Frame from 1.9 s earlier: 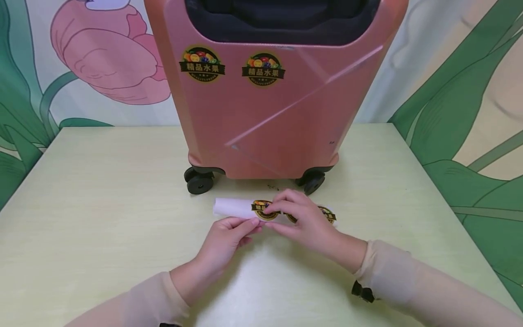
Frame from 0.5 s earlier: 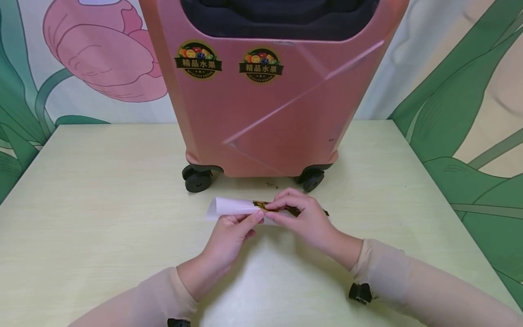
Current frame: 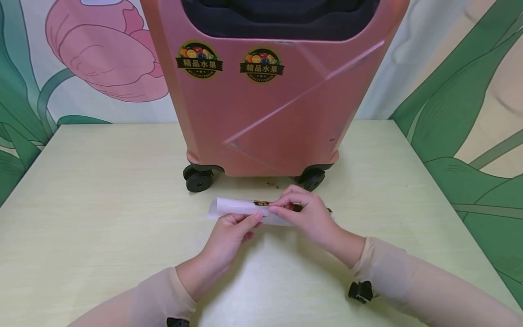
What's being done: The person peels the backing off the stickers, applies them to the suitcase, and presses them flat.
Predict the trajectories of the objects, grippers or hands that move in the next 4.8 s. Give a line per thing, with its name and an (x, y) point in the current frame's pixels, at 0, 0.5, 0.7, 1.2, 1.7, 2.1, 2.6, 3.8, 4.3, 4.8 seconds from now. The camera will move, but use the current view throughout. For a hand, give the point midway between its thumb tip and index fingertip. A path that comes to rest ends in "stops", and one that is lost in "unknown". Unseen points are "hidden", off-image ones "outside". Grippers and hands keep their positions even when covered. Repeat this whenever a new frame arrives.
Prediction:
white sticker backing sheet: (268, 213) (268, 207) (269, 208) (273, 218) stops
round black and gold fruit sticker: (267, 203) (270, 200) (271, 197) (272, 198) (268, 201) (267, 201) (268, 197) (254, 166) (248, 159) (245, 127)
left hand: (263, 211) (261, 213) (257, 214) (257, 225) (258, 208) (258, 199) (259, 200) (243, 174) (226, 157) (192, 116)
right hand: (270, 207) (272, 199) (274, 195) (276, 191) (272, 195) (270, 204) (267, 205) (270, 172) (266, 165) (264, 137)

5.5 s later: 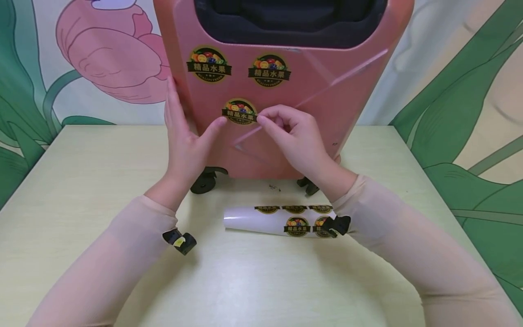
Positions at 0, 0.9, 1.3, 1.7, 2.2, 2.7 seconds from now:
right hand: (259, 124) (254, 121) (253, 121) (253, 120) (255, 119) (276, 91)

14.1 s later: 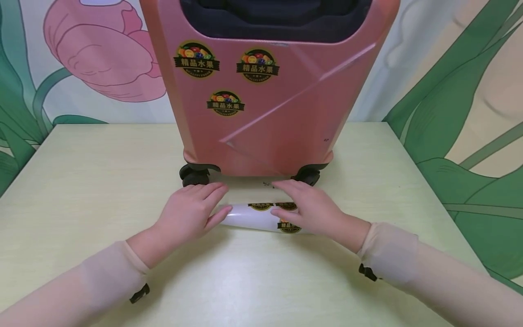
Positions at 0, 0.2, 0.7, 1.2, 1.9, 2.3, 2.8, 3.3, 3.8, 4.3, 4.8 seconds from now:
white sticker backing sheet: (273, 218) (273, 218) (273, 218) (272, 216) (278, 211) (277, 208) (275, 208) (280, 209) (279, 211) stops
left hand: (231, 195) (233, 197) (237, 199) (246, 199) (253, 212) (252, 214) (258, 215) stops
right hand: (272, 196) (270, 199) (265, 203) (262, 206) (266, 208) (265, 211) (263, 213) stops

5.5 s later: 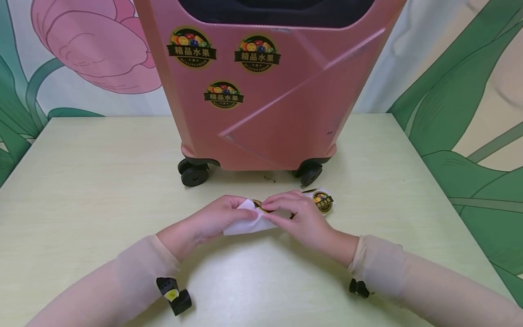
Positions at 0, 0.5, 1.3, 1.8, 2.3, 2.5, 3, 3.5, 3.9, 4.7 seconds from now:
round black and gold fruit sticker: (264, 205) (265, 203) (267, 201) (267, 203) (272, 194) (271, 197) (272, 201) (274, 198) (277, 190) (278, 192)
left hand: (259, 211) (258, 213) (257, 214) (254, 208) (254, 194) (254, 203) (253, 210) (251, 210) (240, 198) (230, 204)
right hand: (263, 210) (264, 211) (266, 210) (266, 210) (270, 203) (269, 204) (270, 203) (273, 201) (280, 194) (283, 190)

